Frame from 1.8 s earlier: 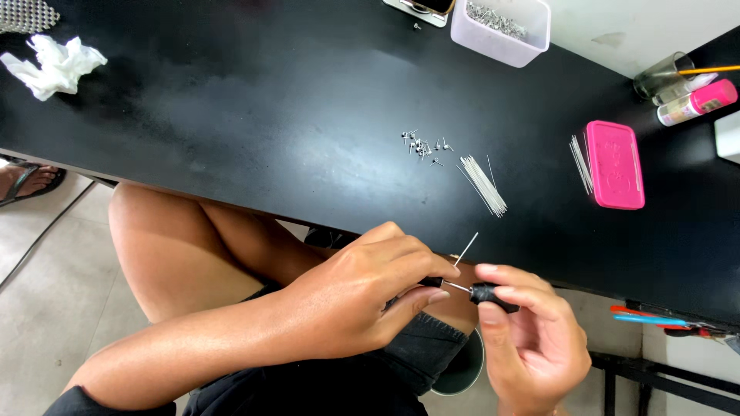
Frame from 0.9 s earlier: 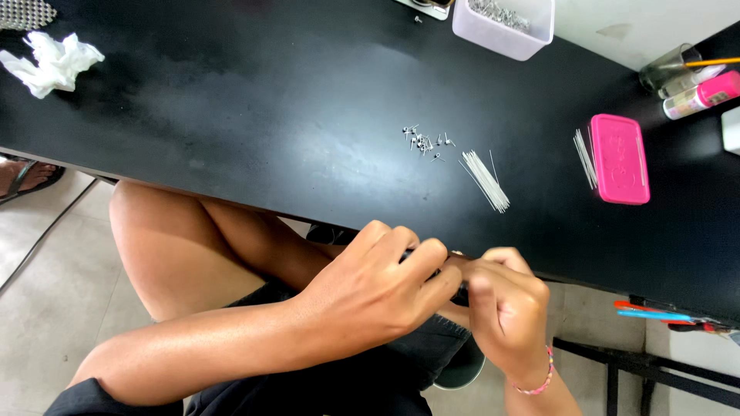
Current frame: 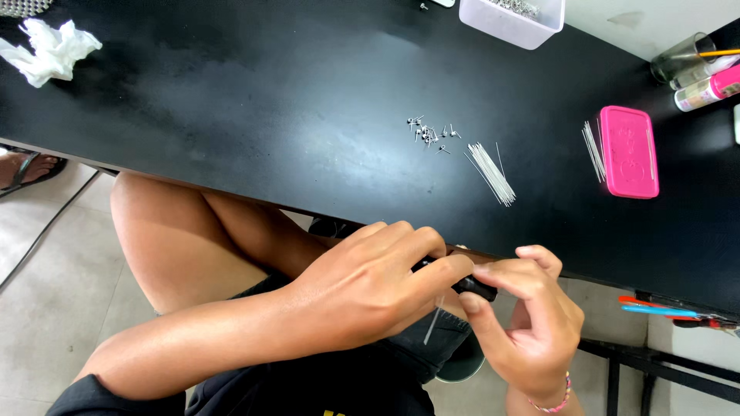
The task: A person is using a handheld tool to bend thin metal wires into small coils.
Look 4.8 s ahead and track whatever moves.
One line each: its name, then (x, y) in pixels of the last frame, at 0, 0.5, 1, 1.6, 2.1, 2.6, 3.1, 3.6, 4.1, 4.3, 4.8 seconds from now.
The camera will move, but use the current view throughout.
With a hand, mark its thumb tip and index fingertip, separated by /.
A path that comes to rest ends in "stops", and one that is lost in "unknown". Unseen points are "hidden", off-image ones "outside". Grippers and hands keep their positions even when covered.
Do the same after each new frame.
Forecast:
black-handled tool with thin metal rod: (422, 265) (424, 255) (436, 272) (430, 267) (422, 266) (428, 273) (406, 254) (425, 271) (414, 261) (410, 257) hidden
black knob-shaped winding tool: (475, 288) (466, 287) (471, 303) (471, 296) (473, 310) (473, 310) (470, 305) (461, 310) (470, 291) (474, 306) (484, 307)
left hand: (470, 289)/(453, 264) (437, 262)/(437, 272) (445, 257)/(430, 279) (450, 271)/(438, 279) (438, 263)/(434, 283) (469, 287)/(430, 293) (436, 263)/(420, 291) (437, 260)/(441, 273) (454, 269)/(435, 266) (440, 266)/(424, 289) (452, 272)/(464, 271)
right hand: (469, 294)/(479, 281) (473, 301)/(476, 280) (491, 273)/(469, 253) (478, 313)/(470, 260) (497, 276)/(472, 242) (491, 305)/(452, 250) (497, 287)/(498, 254) (475, 286)/(465, 249) (457, 299)/(474, 291) (499, 283)/(480, 246) (503, 275)/(461, 231)

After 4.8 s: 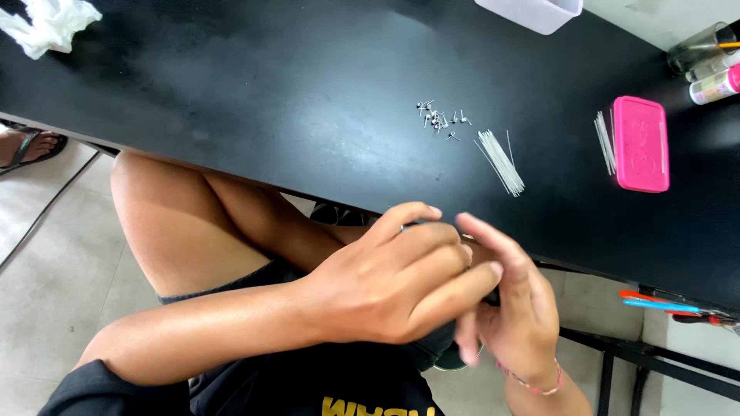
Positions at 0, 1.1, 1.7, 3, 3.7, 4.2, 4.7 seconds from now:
black-handled tool with thin metal rod: hidden hidden (455, 130) (468, 307) (464, 296) (455, 268) (449, 266)
black knob-shaped winding tool: (491, 296) (520, 188) (528, 186) hidden hidden (522, 281) (504, 282)
thin metal wire: hidden hidden hidden (491, 318) (486, 310) (499, 239) (490, 234)
left hand: (464, 259)/(476, 258) (427, 157)/(405, 109) (475, 166)/(485, 121) (456, 285)/(454, 282) (466, 311)/(502, 315) (459, 278)/(492, 260) (457, 278)/(478, 259)
right hand: (513, 263)/(470, 218) (506, 170)/(508, 176) (518, 167)/(520, 178) (524, 331)/(530, 326) (509, 329)/(506, 316) (526, 289)/(535, 262) (500, 291)/(529, 277)

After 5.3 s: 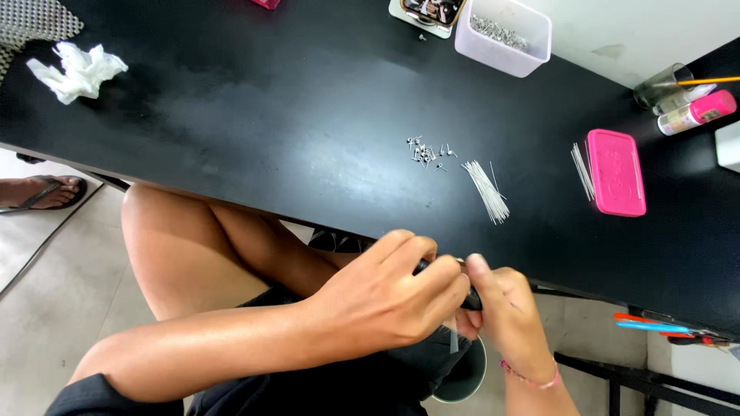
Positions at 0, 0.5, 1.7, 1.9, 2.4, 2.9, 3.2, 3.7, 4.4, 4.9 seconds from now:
black knob-shaped winding tool: (472, 298) (472, 302) (470, 307) (469, 301) (475, 316) (460, 304) (472, 323) (468, 323) (470, 321) (484, 312)
thin metal wire: (453, 339) (482, 275) (470, 293) (468, 259) hidden hidden hidden hidden hidden hidden
left hand: (444, 277)/(446, 278) (448, 274)/(456, 273) (447, 277)/(444, 279) (442, 269)/(445, 271) (429, 265)/(429, 291) (437, 272)/(427, 287) (439, 274)/(433, 293) (451, 280)/(426, 302) (451, 282)/(436, 290) (464, 310)/(460, 288)
right hand: (468, 262)/(485, 331) (476, 311)/(486, 299) (459, 318)/(479, 280) (466, 307)/(481, 286) (464, 306)/(465, 273) (455, 311)/(463, 309) (494, 292)/(475, 255) (483, 301)/(441, 263) (495, 296)/(466, 266) (510, 279)/(437, 259)

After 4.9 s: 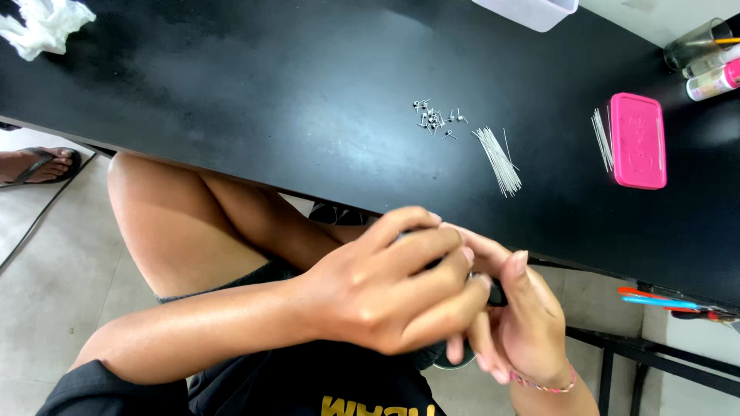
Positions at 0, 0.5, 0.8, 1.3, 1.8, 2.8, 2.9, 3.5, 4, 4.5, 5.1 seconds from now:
black-handled tool with thin metal rod: (430, 261) (426, 256) (418, 181) (411, 136) (464, 171) (456, 275) (460, 274) (461, 257) (463, 259) (438, 241) (437, 234)
black knob-shaped winding tool: (494, 292) (554, 250) (530, 210) (527, 189) (516, 272) hidden hidden (525, 271) (498, 272) (484, 274) (480, 269)
thin metal wire: hidden hidden hidden hidden (479, 226) (483, 298) (482, 296) (505, 223) (494, 216) (464, 316) (491, 238)
left hand: (477, 295)/(472, 269) (437, 274)/(452, 228) (421, 207)/(418, 180) (424, 154)/(405, 129) (460, 199)/(462, 207) (457, 287)/(469, 268) (462, 292)/(486, 284) (466, 266)/(493, 250) (469, 272)/(492, 254) (462, 247)/(450, 260) (486, 278)/(453, 244)
right hand: (525, 258)/(443, 235) (558, 262)/(572, 239) (511, 197)/(499, 184) (525, 165)/(524, 171) (506, 240)/(492, 240) (511, 323)/(508, 314) (509, 316)/(508, 309) (526, 282)/(541, 255) (490, 284)/(535, 267) (486, 231)/(493, 299) (478, 277)/(490, 260)

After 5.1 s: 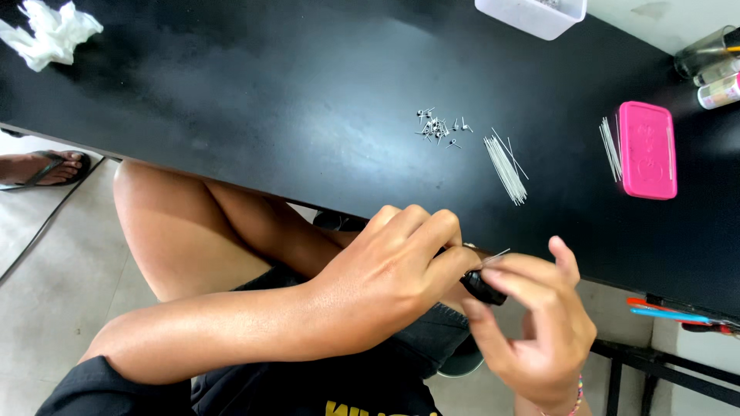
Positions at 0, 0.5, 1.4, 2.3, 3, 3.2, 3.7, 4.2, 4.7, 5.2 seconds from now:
black-handled tool with thin metal rod: (439, 252) (445, 270) (420, 250) (444, 266) (435, 266) (439, 272) (418, 252) (428, 261) (439, 270) (407, 188)
black knob-shaped winding tool: (483, 287) (489, 314) (483, 298) (483, 298) (475, 306) (484, 314) (483, 305) (489, 312) (527, 287) (531, 202)
left hand: (489, 299)/(456, 262) (467, 266)/(466, 280) (491, 297)/(436, 287) (464, 258)/(451, 272) (462, 267)/(444, 284) (488, 298)/(440, 301) (479, 286)/(433, 288) (495, 308)/(485, 273) (439, 276)/(476, 248) (425, 182)/(421, 130)
right hand: (481, 295)/(494, 278) (518, 280)/(486, 258) (497, 296)/(517, 260) (473, 304)/(490, 274) (483, 297)/(482, 257) (506, 302)/(464, 248) (508, 286)/(524, 243) (512, 283)/(478, 237) (493, 298)/(539, 251) (505, 189)/(518, 177)

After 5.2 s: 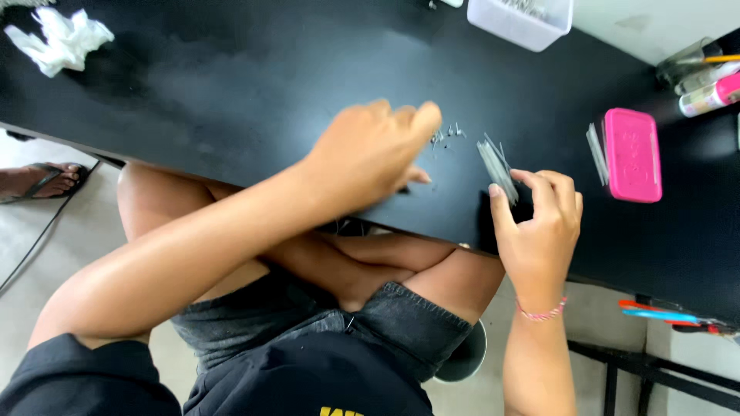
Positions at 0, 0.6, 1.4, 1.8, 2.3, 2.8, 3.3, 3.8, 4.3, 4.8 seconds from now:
black-handled tool with thin metal rod: (404, 187) (449, 160) (463, 306) (458, 299) (449, 251) (450, 262) (438, 248) (444, 248) (427, 238) (439, 261)
black knob-shaped winding tool: (521, 201) (511, 254) hidden hidden (506, 250) (506, 280) (483, 275) (484, 278) (482, 293) (477, 302)
thin metal wire: hidden (471, 218) (490, 316) (485, 321) (492, 222) (486, 231) (464, 316) hidden hidden hidden
left hand: (421, 182)/(417, 132) (463, 198)/(468, 186) (453, 283)/(455, 279) (461, 312)/(476, 291) (454, 263)/(484, 246) (457, 275)/(477, 262) (471, 262)/(463, 253) (486, 274)/(460, 252) (454, 251)/(437, 275) (478, 270)/(446, 276)
right hand: (497, 189)/(509, 177) (476, 227)/(476, 241) (524, 328)/(516, 321) (506, 337)/(505, 328) (513, 262)/(522, 227) (504, 285)/(512, 271) (481, 234)/(494, 292) (480, 284)/(493, 275) (511, 264)/(494, 232) (497, 290)/(468, 241)

